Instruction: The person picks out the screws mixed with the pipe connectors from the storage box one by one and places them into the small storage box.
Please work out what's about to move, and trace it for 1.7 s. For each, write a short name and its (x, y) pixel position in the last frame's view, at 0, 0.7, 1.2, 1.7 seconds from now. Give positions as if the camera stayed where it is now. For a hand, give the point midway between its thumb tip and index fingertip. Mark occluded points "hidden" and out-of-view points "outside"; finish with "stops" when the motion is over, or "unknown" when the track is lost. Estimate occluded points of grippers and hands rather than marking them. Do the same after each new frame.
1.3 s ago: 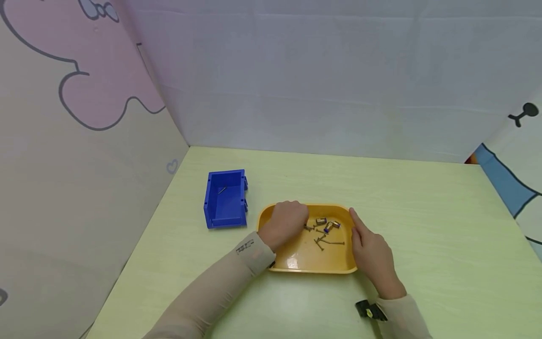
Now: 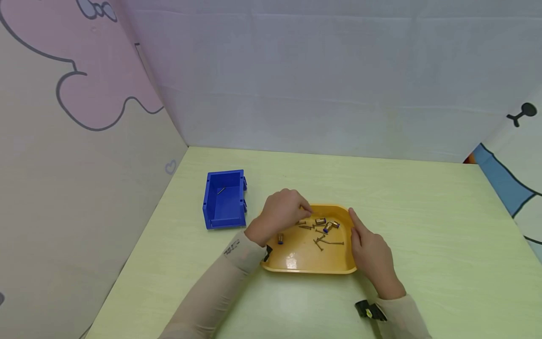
thin metal screw: (312, 216) (299, 193) (285, 187) (270, 186)
left hand: (310, 214) (300, 197) (284, 191) (271, 189)

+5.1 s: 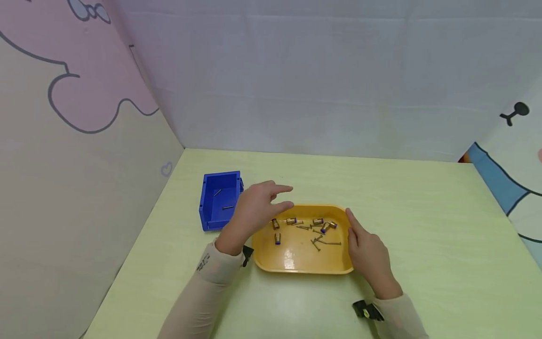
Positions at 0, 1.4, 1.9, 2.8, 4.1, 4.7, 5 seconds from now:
thin metal screw: (302, 228) hidden hidden hidden hidden hidden (318, 221)
left hand: (292, 198) (318, 232) (313, 234) (303, 233) (304, 228) (306, 226) (305, 219)

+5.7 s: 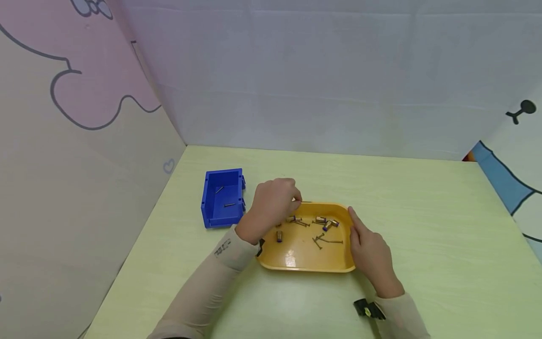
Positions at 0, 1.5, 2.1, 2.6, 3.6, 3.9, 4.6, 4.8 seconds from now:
thin metal screw: (303, 202) (250, 184) (228, 185) (226, 200) stops
left hand: (298, 201) (246, 188) (223, 190) (219, 192) (271, 185) (293, 190) (321, 207) (325, 218)

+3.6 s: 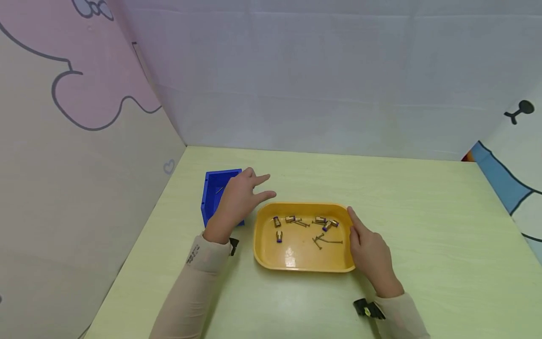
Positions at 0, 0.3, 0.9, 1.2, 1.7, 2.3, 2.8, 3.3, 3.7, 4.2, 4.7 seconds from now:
thin metal screw: (319, 237) (319, 237) (319, 237) (319, 237) (319, 237) (319, 237) (321, 236) (320, 237) (320, 234) (319, 231) (320, 223)
left hand: (272, 185) (294, 190) (322, 207) (326, 218) (321, 235) (318, 241) (311, 236) (309, 229) (309, 227) (310, 230) (306, 223)

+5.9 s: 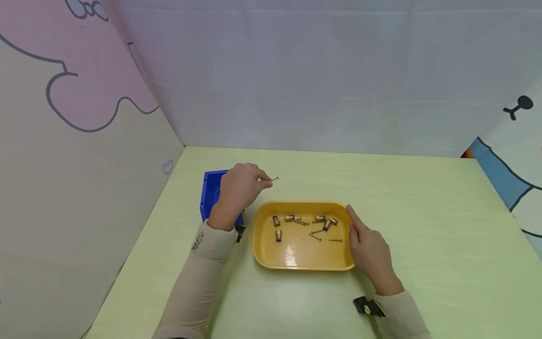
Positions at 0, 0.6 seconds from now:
thin metal screw: (273, 179) (243, 174)
left hand: (270, 184) (242, 178)

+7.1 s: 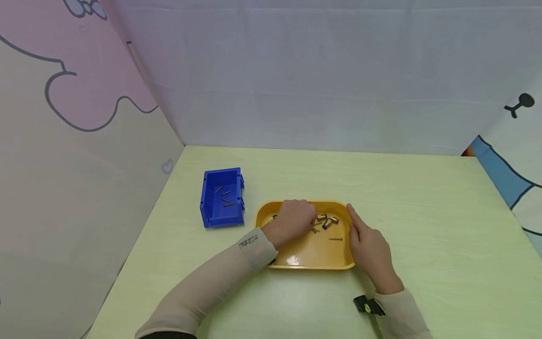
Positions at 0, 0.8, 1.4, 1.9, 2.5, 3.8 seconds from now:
thin metal screw: (313, 230) (315, 230) (316, 231) (317, 232) (316, 219) (240, 183)
left hand: (306, 220) (305, 221) (317, 232) (310, 227) (315, 222) (237, 185)

